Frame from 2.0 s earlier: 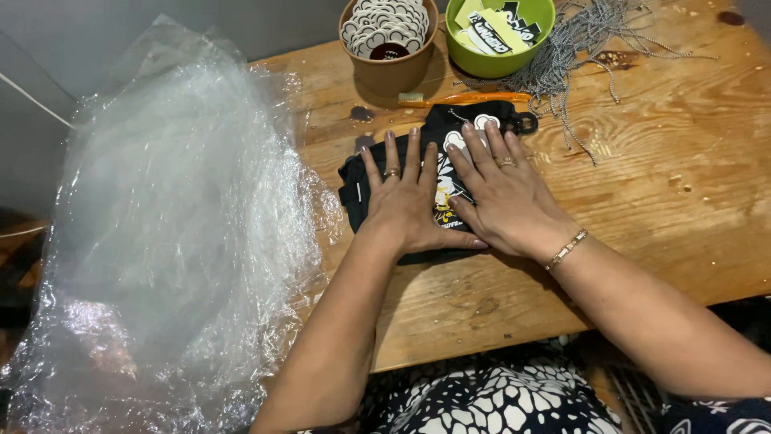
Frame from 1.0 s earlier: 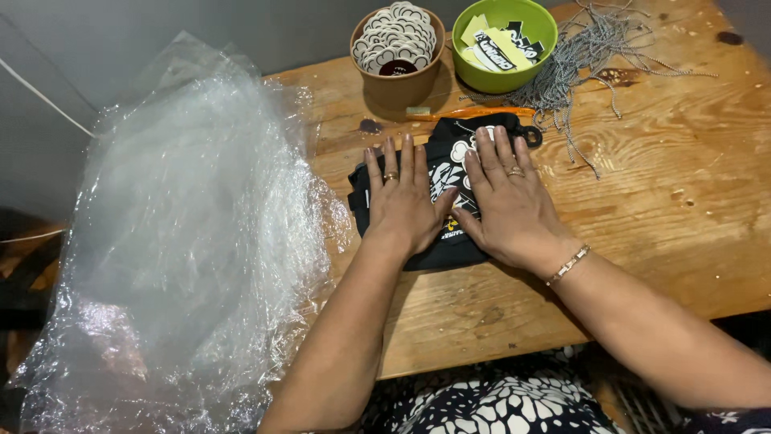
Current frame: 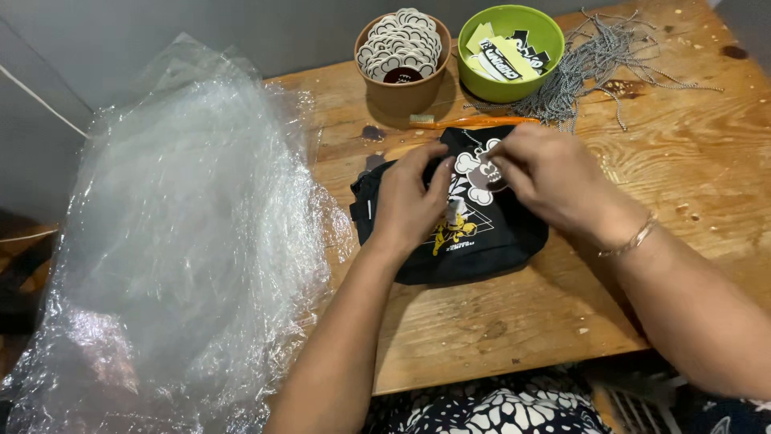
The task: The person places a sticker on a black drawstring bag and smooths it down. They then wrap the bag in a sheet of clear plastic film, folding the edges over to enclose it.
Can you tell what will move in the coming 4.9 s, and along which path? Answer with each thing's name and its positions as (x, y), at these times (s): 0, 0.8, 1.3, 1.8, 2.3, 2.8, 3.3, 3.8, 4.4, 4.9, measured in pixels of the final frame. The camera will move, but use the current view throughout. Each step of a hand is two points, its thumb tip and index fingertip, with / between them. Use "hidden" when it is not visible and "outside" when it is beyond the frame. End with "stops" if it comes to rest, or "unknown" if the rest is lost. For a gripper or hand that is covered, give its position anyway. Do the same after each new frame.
oval globe sticker: hidden hidden hidden (503, 45) (496, 56) (495, 53) (473, 108) (443, 183) (427, 234) (440, 221)
black sticker with white lettering: hidden hidden hidden (502, 18) (491, 28) (481, 66) (481, 66) (481, 66) hidden hidden
left hand: (451, 163)/(449, 148) (475, 179)/(467, 158) (481, 215)/(450, 171) (483, 212)/(452, 167) (484, 213)/(452, 167) (486, 213)/(453, 167) (483, 216)/(448, 170) (412, 156)/(430, 160) (424, 207)/(434, 208) (414, 218)/(416, 183)
right hand: (496, 164)/(493, 158) (477, 76)/(517, 69) (495, 64)/(512, 52) (517, 8)/(533, 17) (514, 21)/(524, 33) (507, 37)/(509, 42) unknown

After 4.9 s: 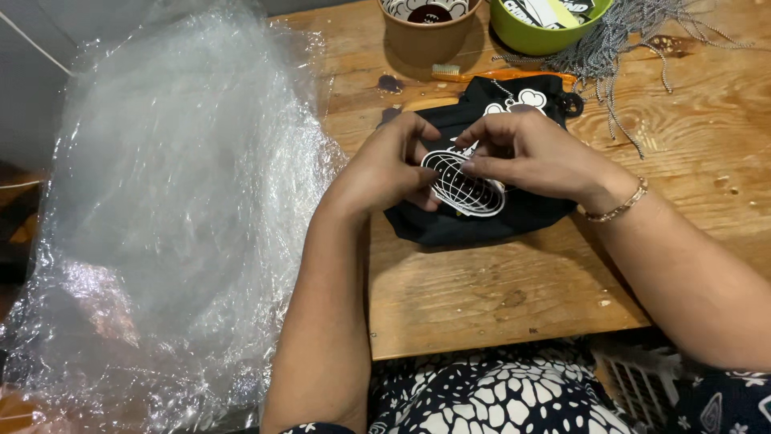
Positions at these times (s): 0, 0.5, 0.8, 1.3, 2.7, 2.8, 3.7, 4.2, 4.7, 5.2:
oval globe sticker: (463, 183) (453, 194) (452, 200) (452, 200) (455, 201) (457, 199) (461, 201) (492, 209) stops
left hand: (435, 179)/(438, 141) (409, 179)/(404, 168) (414, 186)/(411, 178) (418, 205)/(418, 202) (424, 217)/(411, 190) (425, 218)/(413, 190) (430, 218)/(414, 192) (466, 158)/(435, 125) (474, 173)/(456, 123) (475, 172)/(456, 125)
right hand: (464, 170)/(457, 152) (459, 182)/(441, 168) (459, 188)/(441, 173) (460, 192)/(454, 183) (472, 193)/(460, 178) (479, 189)/(465, 176) (478, 214)/(466, 174) (499, 149)/(489, 111) (490, 194)/(483, 140) (487, 192)/(481, 141)

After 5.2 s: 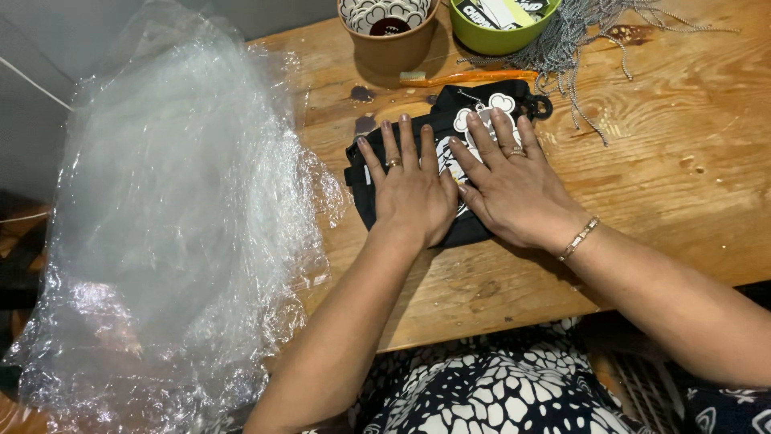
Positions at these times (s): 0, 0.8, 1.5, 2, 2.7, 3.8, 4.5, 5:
clear plastic sleeve: hidden hidden hidden (189, 211) (187, 217) (334, 151) (341, 161) (350, 158)
left hand: (447, 171)/(427, 128) (451, 174)/(427, 130) (428, 159)/(417, 128) (263, 238)/(224, 230) (275, 199)/(273, 211) (391, 142)/(349, 113) (407, 204)/(406, 170) (414, 228)/(409, 244)
right hand: (459, 190)/(450, 141) (450, 174)/(458, 123) (461, 174)/(476, 118) (444, 204)/(441, 162) (425, 211)/(425, 180) (419, 186)/(408, 195) (420, 198)/(408, 173) (434, 163)/(429, 133)

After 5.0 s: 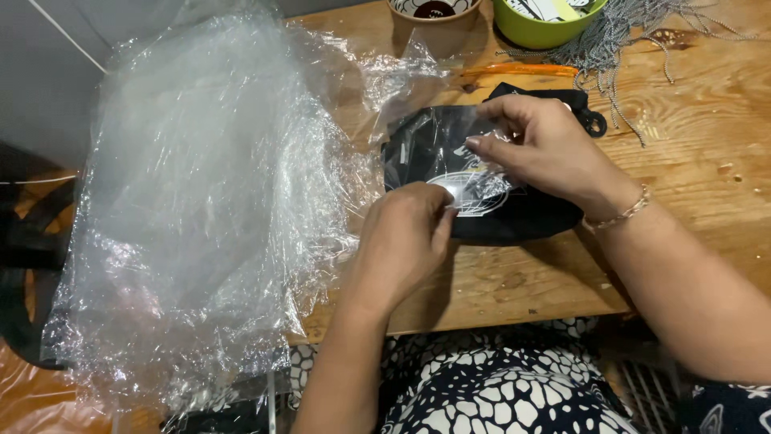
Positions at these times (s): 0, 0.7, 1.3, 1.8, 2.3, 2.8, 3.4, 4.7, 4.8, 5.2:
clear plastic sleeve: (392, 135) (407, 160) (412, 156) (407, 164) (338, 115) (356, 127) (352, 127) (352, 120) (349, 115) (356, 106)
left hand: (449, 211)/(442, 227) (474, 169)/(434, 157) (370, 231)/(418, 204) (395, 240)/(393, 212) (279, 154)/(302, 152) (362, 209)/(345, 125) (460, 161)/(421, 151) (382, 120)/(380, 128) (366, 110)/(366, 121) (378, 105)/(382, 115)
right hand: (471, 149)/(468, 119) (472, 205)/(472, 196) (492, 186)/(478, 120) (525, 116)/(529, 110) (548, 131)/(557, 134) (466, 180)/(457, 186) (448, 193)/(449, 193) (441, 210)/(439, 206) (451, 202)/(451, 186) (504, 120)/(501, 76)

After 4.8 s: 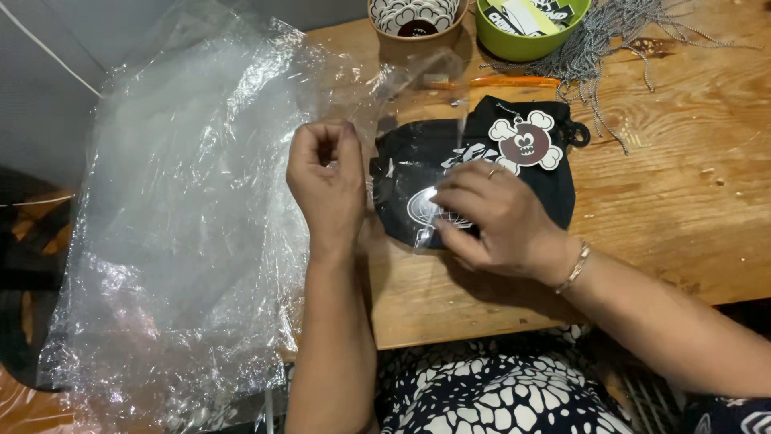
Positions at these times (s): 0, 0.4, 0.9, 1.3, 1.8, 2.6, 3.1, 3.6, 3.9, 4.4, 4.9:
black printed pouch with skull tag: (475, 176) (477, 181) (477, 184) (477, 189) (475, 193) (491, 176) (534, 132) (518, 156) (503, 157) (492, 147) (508, 175)
oval globe sticker: (434, 206) (434, 206) (434, 206) (434, 206) (454, 206) (456, 176) (487, 119) (473, 151) (458, 148) (453, 126) (464, 156)
clear plastic sleeve: (335, 135) (341, 126) (342, 127) (333, 122) (326, 122) (312, 118) (289, 121) (302, 134) (314, 137) stops
left hand: (352, 129)/(352, 140) (363, 124)/(367, 134) (388, 122)/(388, 133) (353, 102)/(354, 117) (350, 112)/(350, 121) (347, 121)/(342, 131) (366, 143)/(362, 149) (383, 130)/(386, 138) (409, 127)/(411, 137) (463, 146)/(432, 128) (435, 153)/(404, 119)
right hand: (437, 216)/(438, 200) (489, 133)/(485, 90) (482, 163)/(488, 116) (475, 153)/(487, 117) (502, 194)/(488, 132) (512, 181)/(504, 144) (579, 136)/(571, 96) (566, 155)/(550, 113) (534, 160)/(531, 129) (509, 158)/(517, 124) (526, 185)/(520, 143)

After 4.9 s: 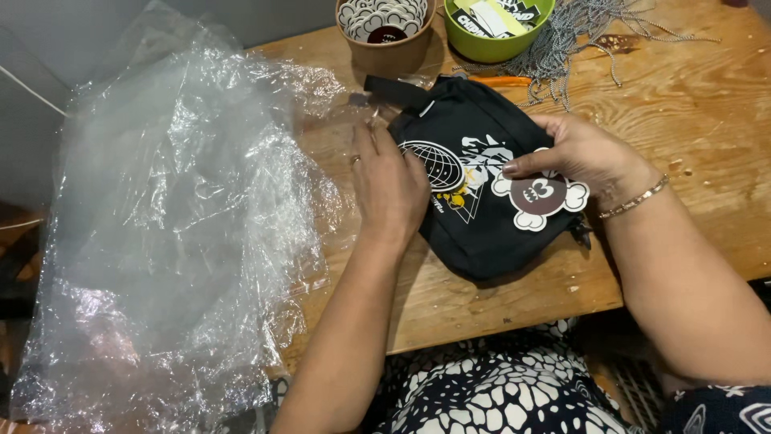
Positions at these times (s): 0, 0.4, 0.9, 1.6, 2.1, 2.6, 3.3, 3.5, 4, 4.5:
black printed pouch with skull tag: (484, 176) (506, 184) (506, 211) (492, 195) (485, 204) (487, 217) (491, 205) (480, 175) (458, 155) (446, 150)
oval globe sticker: (430, 166) (457, 184) (457, 218) (439, 190) (428, 199) (431, 213) (439, 200) (431, 159) (415, 133) (407, 128)
clear plastic sleeve: (289, 145) (277, 143) (265, 137) (304, 138) (303, 139) (317, 139) (330, 141) (324, 144) (317, 140) (314, 137)
left hand: (412, 157)/(379, 125) (361, 141)/(363, 136) (308, 123)/(304, 111) (378, 159)/(402, 123) (374, 135)/(369, 134) (411, 134)/(397, 131) (430, 142)/(417, 145) (426, 125)/(400, 124) (424, 149)/(371, 128) (446, 162)/(379, 141)
right hand: (502, 185)/(494, 143) (549, 175)/(530, 148) (550, 198)/(534, 176) (523, 179)/(508, 153) (503, 197)/(491, 165) (502, 204)/(485, 169) (504, 198)/(488, 163) (505, 174)/(498, 141) (470, 159)/(481, 124) (463, 150)/(483, 115)

